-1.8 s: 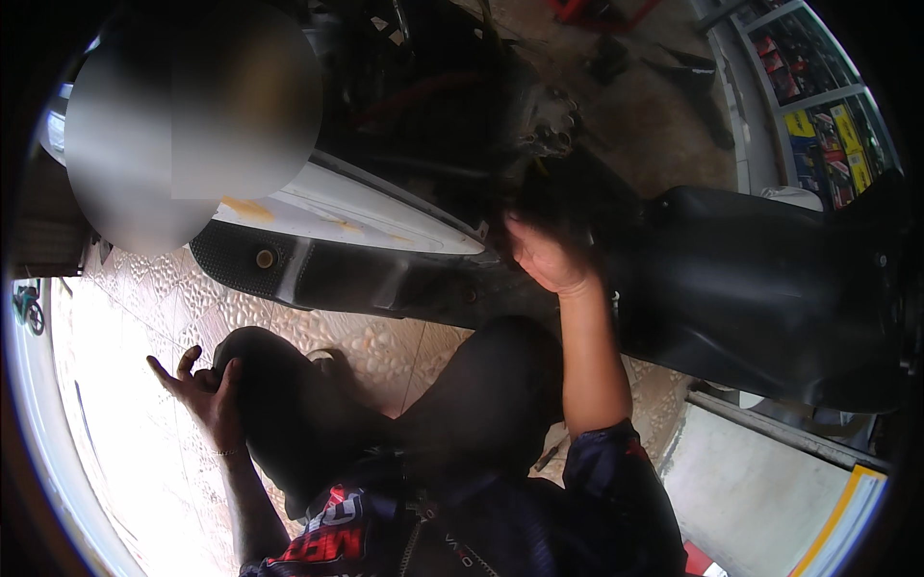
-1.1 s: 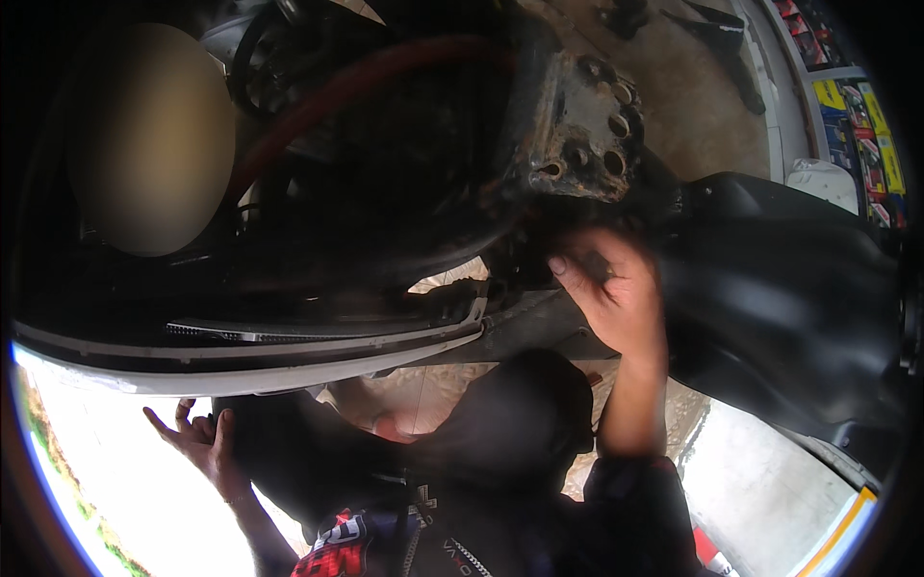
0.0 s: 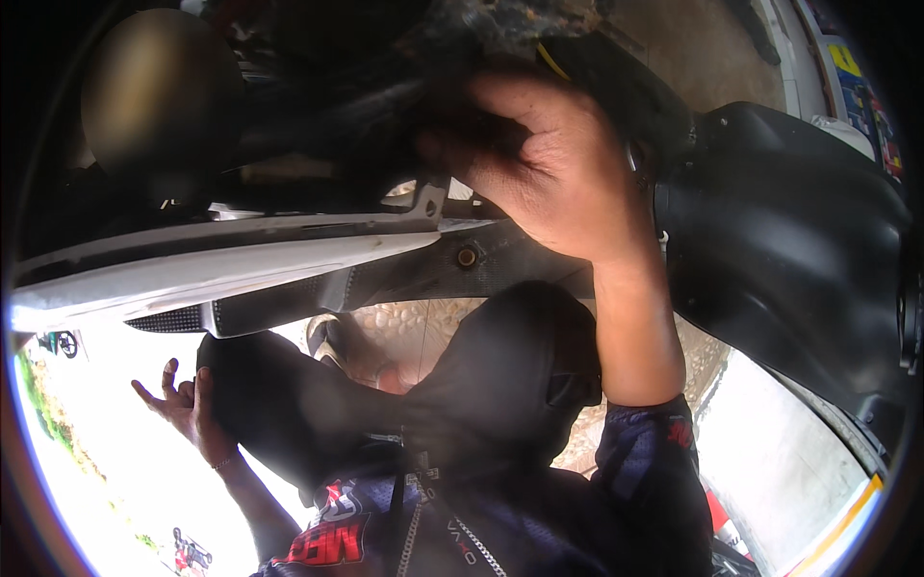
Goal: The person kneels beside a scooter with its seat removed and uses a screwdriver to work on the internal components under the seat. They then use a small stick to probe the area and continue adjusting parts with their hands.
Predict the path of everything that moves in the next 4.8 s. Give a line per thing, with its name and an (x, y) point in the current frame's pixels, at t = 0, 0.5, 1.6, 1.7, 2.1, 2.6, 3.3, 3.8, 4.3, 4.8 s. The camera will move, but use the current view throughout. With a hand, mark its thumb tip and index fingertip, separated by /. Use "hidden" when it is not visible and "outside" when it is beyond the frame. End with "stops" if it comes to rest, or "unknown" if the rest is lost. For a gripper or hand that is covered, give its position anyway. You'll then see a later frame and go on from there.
metal socket wrench: hidden hidden hidden hidden hidden (600, 248) (545, 113) (536, 116) (610, 117) (588, 90)
left hand: (202, 369)/(140, 376) (199, 370)/(138, 377) (198, 372)/(139, 378) (199, 371)/(138, 376) (200, 367)/(139, 372) (202, 362)/(139, 368) (188, 368)/(127, 363) (409, 259)/(406, 193) (423, 153)/(424, 141) (428, 155)/(433, 144)
right hand: (443, 148)/(448, 114) (410, 141)/(443, 100) (466, 136)/(459, 94) (472, 162)/(464, 101) (620, 206)/(629, 171) (610, 256)/(606, 228) (478, 120)/(508, 114) (474, 112)/(487, 125) (568, 137)/(549, 70) (541, 129)/(532, 71)

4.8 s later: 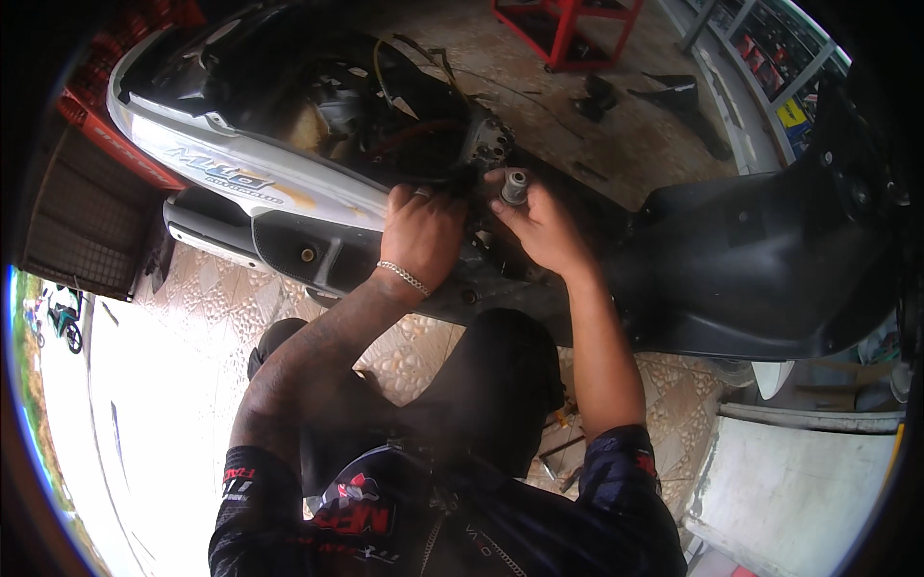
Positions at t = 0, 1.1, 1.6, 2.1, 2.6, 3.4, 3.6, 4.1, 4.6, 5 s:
metal socket wrench: (514, 188) (506, 205) (496, 185) (491, 180) (489, 200) (502, 207) (507, 209) (517, 213) (504, 208) (492, 212)
left hand: (454, 218)/(457, 214) (454, 221)/(456, 219) (451, 220)/(454, 216) (453, 220)/(456, 213) (458, 226)/(463, 213) (461, 228)/(465, 216) (465, 227)/(466, 221) (472, 227)/(472, 219) (469, 231)/(471, 225) (463, 231)/(464, 229)
right hand: (497, 205)/(493, 183) (502, 218)/(489, 190) (482, 209)/(509, 168) (508, 221)/(493, 189) (502, 226)/(496, 210) (510, 210)/(503, 219) (512, 201)/(506, 213) (513, 210)/(508, 212) (502, 232)/(504, 199) (496, 231)/(498, 188)

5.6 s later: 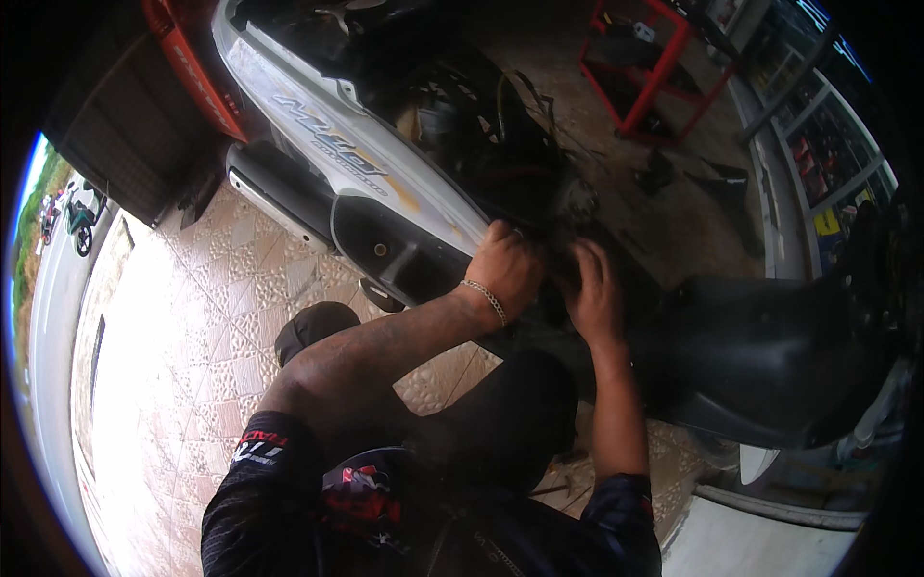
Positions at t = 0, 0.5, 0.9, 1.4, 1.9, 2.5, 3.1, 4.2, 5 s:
metal socket wrench: (560, 257) (556, 274) (555, 285) (552, 289) (554, 290) (554, 282) (547, 281) (552, 283) (558, 271)
right hand: (559, 273)/(575, 244) (552, 271)/(558, 263) (562, 270)/(555, 269) (563, 261)/(558, 249) (558, 262)/(547, 280) (566, 300)/(560, 268) (558, 264)/(555, 256) (556, 296)/(555, 250) (554, 280)/(565, 245)

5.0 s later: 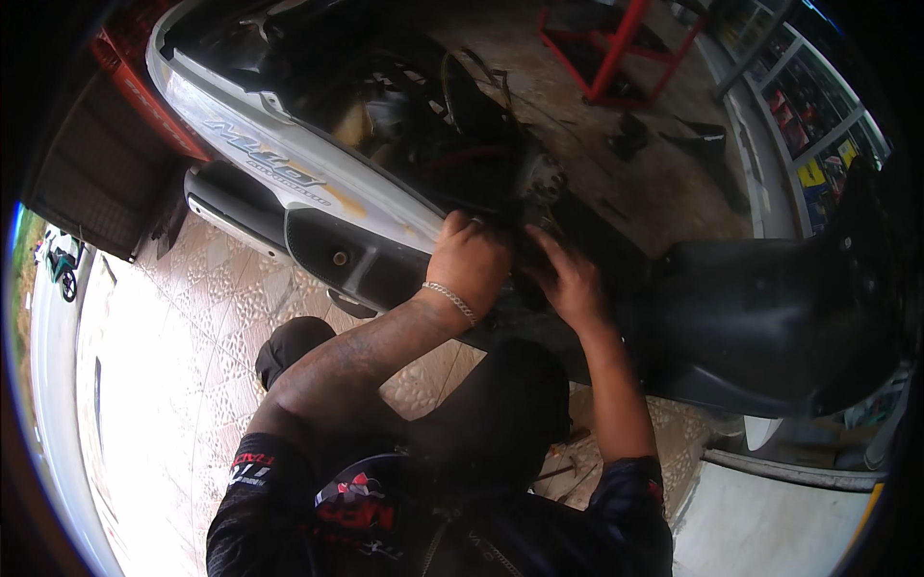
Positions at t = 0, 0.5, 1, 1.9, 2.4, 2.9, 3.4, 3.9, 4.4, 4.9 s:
metal socket wrench: (530, 257) (525, 274) (532, 262) (531, 247) (529, 221) (532, 217) (530, 266) (529, 242) (527, 253) (529, 246)
right hand: (527, 266)/(534, 228) (526, 245)/(520, 265) (544, 281)/(534, 254) (535, 241)/(544, 227) (538, 250)/(525, 229) (541, 243)/(526, 228) (530, 240)/(519, 259) (528, 249)/(531, 229) (522, 248)/(520, 244) (530, 249)/(532, 226)

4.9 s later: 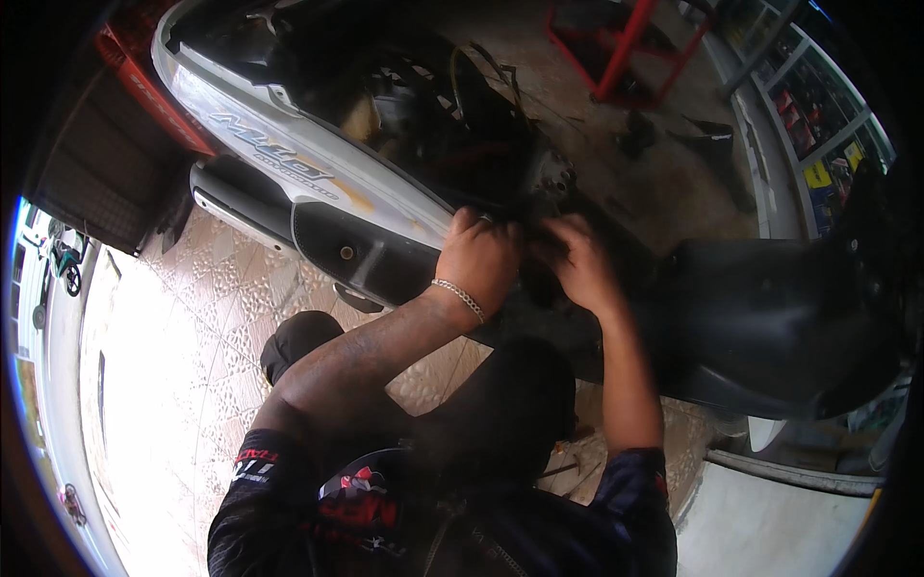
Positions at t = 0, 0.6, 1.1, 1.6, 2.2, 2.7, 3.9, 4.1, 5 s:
left hand: (502, 253)/(502, 243) (501, 248)/(506, 239) (505, 249)/(515, 235) (500, 261)/(522, 231) (493, 269)/(520, 234) (490, 270)/(509, 236) (499, 274)/(526, 235) stops
right hand: (538, 245)/(540, 222) (538, 260)/(547, 240) (542, 244)/(542, 237) (535, 254)/(534, 253) (534, 274)/(533, 255) (503, 267)/(493, 265) (501, 274)/(489, 271) (504, 271)/(494, 267) (504, 267)/(497, 263)

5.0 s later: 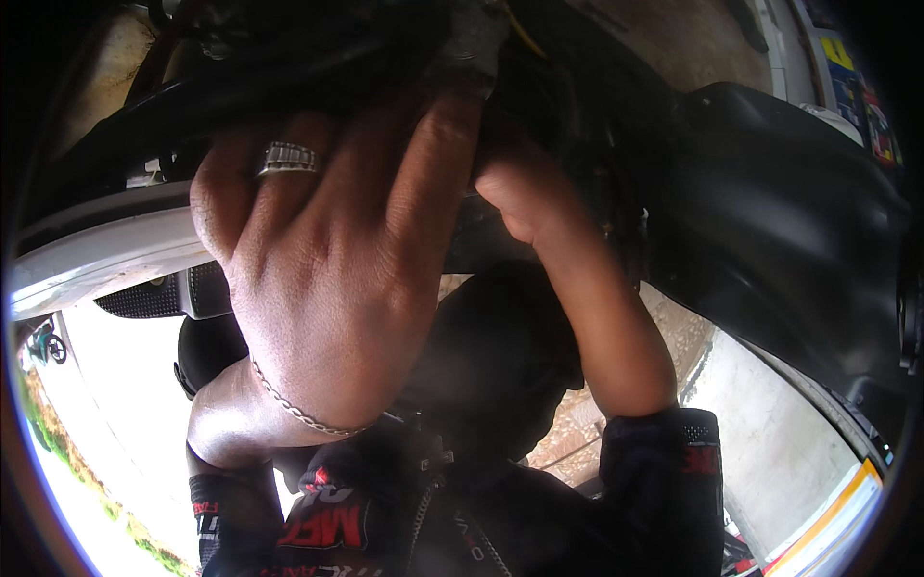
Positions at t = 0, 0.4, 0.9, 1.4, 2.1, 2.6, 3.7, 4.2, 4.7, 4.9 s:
left hand: (425, 190)/(458, 93) (431, 195)/(464, 102) (429, 180)/(482, 78) (448, 173)/(499, 83) (486, 253)/(508, 138) outside/(56, 403) (43, 348)/(50, 372) unknown
right hand: (432, 146)/(422, 134) (430, 154)/(413, 152) (442, 141)/(426, 126) (448, 141)/(434, 113) (564, 183)/(555, 181) unknown

